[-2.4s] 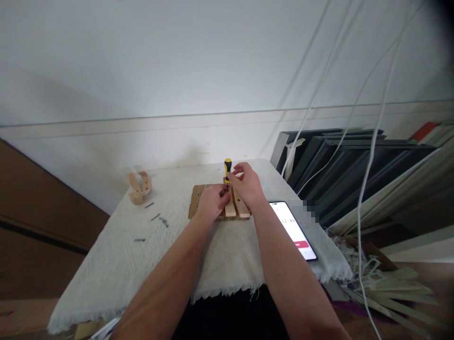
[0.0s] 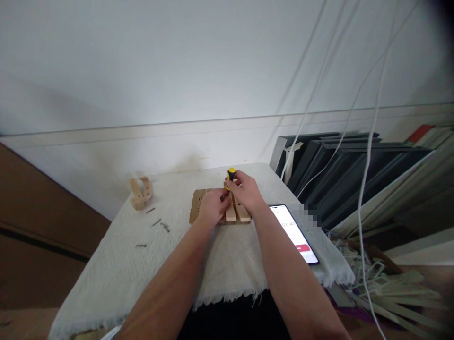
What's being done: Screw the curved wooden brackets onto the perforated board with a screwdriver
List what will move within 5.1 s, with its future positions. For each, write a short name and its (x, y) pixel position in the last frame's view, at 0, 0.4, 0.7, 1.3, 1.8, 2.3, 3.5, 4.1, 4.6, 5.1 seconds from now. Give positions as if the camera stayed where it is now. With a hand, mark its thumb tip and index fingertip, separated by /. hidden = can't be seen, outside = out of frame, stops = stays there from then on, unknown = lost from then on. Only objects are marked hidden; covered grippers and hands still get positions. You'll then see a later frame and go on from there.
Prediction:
yellow and black screwdriver: (231, 178) (230, 177) (230, 178) (235, 178) (232, 176) (228, 176) (229, 177) (228, 177) (234, 171) (238, 169)
dark metal screw: hidden hidden hidden hidden hidden hidden hidden hidden (220, 190) (202, 190)
left hand: (229, 196)/(230, 198) (229, 196)/(229, 198) (229, 196)/(230, 198) (229, 196)/(231, 198) (228, 197)/(230, 199) (228, 196)/(230, 199) (229, 196)/(230, 198) (228, 197)/(230, 198) (217, 192)/(224, 190) (206, 187)/(213, 185)
right hand: (228, 180)/(226, 178) (226, 180)/(228, 178) (230, 181)/(226, 178) (230, 178)/(228, 175) (225, 180)/(232, 179) (227, 181)/(226, 178) (230, 183)/(227, 179) (226, 181)/(228, 180) (232, 173)/(233, 172) (234, 171)/(235, 171)

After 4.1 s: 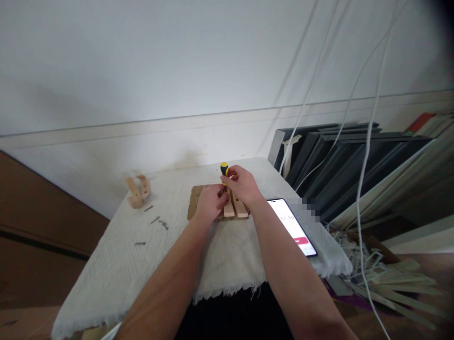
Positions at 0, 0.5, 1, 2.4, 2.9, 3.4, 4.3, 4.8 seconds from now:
yellow and black screwdriver: (224, 173) (230, 167) (235, 164) (125, 228) (155, 212) (175, 161) (248, 170) (241, 174)
dark metal screw: hidden (217, 187) (199, 187) (113, 242) (143, 245) hidden hidden hidden
left hand: (226, 193)/(228, 194) (214, 189)/(222, 186) (202, 184)/(210, 181) (111, 245)/(124, 232) (145, 250)/(148, 243) (166, 207)/(170, 208) (229, 197)/(230, 190) (227, 200)/(228, 199)
right hand: (222, 177)/(225, 176) (228, 169)/(229, 168) (231, 167)/(231, 166) (123, 230)/(130, 222) (151, 211)/(157, 207) (168, 164)/(178, 156) (249, 169)/(247, 167) (239, 174)/(238, 172)

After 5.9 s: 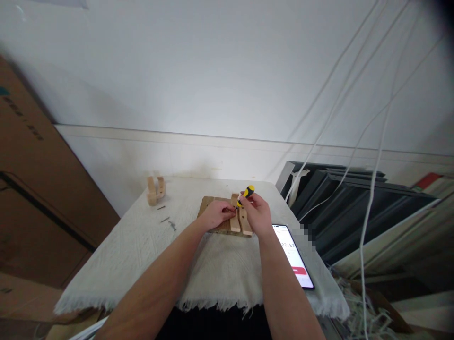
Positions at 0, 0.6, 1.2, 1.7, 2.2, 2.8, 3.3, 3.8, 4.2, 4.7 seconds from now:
yellow and black screwdriver: (245, 195) (245, 195) (242, 194) (224, 200) (237, 192) (241, 192) stops
right hand: (241, 197)/(240, 193) (237, 198)/(241, 197) (237, 198)/(240, 195) (231, 207)/(230, 195) (232, 202)/(233, 198) (236, 199)/(239, 195) stops

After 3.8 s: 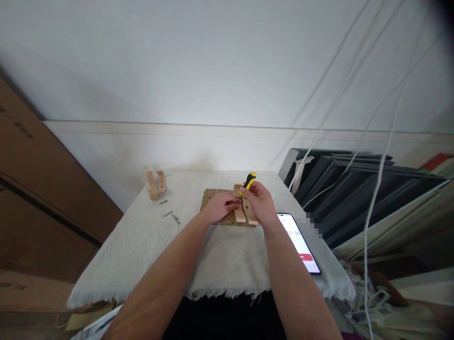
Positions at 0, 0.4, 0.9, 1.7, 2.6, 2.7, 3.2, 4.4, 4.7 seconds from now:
yellow and black screwdriver: (248, 183) (246, 183) (247, 184) (246, 183) (245, 182) (245, 183) (238, 184) (249, 185) (249, 183)

